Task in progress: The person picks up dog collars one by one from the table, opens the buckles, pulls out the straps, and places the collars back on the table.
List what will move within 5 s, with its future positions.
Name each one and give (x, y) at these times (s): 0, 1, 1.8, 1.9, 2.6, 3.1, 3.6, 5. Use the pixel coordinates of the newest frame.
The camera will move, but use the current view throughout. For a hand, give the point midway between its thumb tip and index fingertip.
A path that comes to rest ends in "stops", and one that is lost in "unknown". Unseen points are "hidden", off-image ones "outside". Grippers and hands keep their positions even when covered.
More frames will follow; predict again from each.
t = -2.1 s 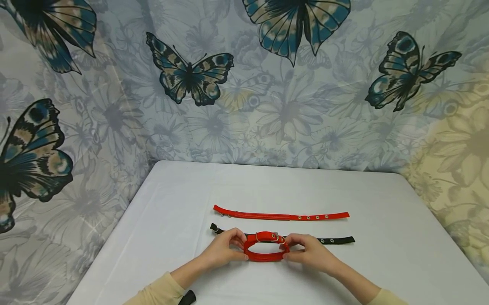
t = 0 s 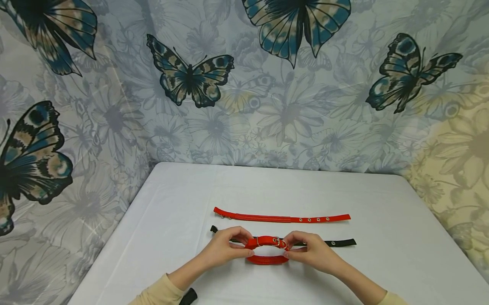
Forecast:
left hand: (260, 247) (261, 248) (267, 246) (268, 246) (271, 244) stops
right hand: (290, 252) (285, 247) (283, 247) (281, 245) (279, 246) stops

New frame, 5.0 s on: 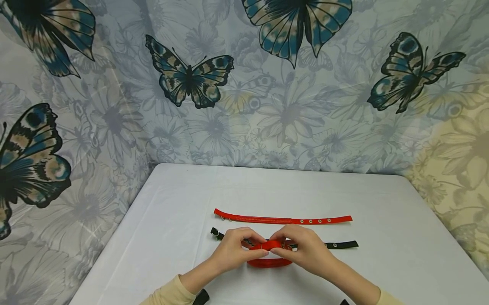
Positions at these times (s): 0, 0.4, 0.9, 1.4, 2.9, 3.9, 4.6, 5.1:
red dog collar: (270, 255) (269, 254) (269, 252) (270, 259) (265, 260) (263, 261) stops
left hand: (274, 249) (273, 248) (272, 245) (273, 245) (281, 241) (280, 242) (276, 240) (270, 239)
right hand: (278, 248) (278, 246) (281, 239) (282, 232) (279, 227) (280, 228) (281, 229) (283, 242)

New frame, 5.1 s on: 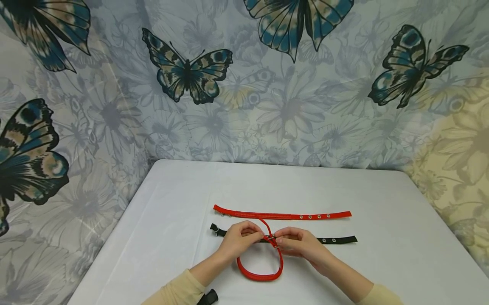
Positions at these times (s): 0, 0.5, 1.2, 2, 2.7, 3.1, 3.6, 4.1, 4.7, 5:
red dog collar: (260, 258) (260, 257) (264, 259) (267, 260) (269, 258) stops

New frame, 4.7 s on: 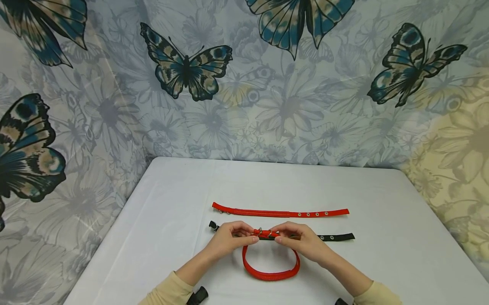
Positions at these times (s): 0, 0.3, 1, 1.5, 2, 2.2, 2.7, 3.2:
left hand: (263, 238) (265, 238) (262, 240) (262, 239) (262, 241) (263, 242) (254, 237) (239, 233)
right hand: (279, 236) (279, 236) (283, 240) (283, 239) (280, 242) (283, 244) (305, 240) (336, 240)

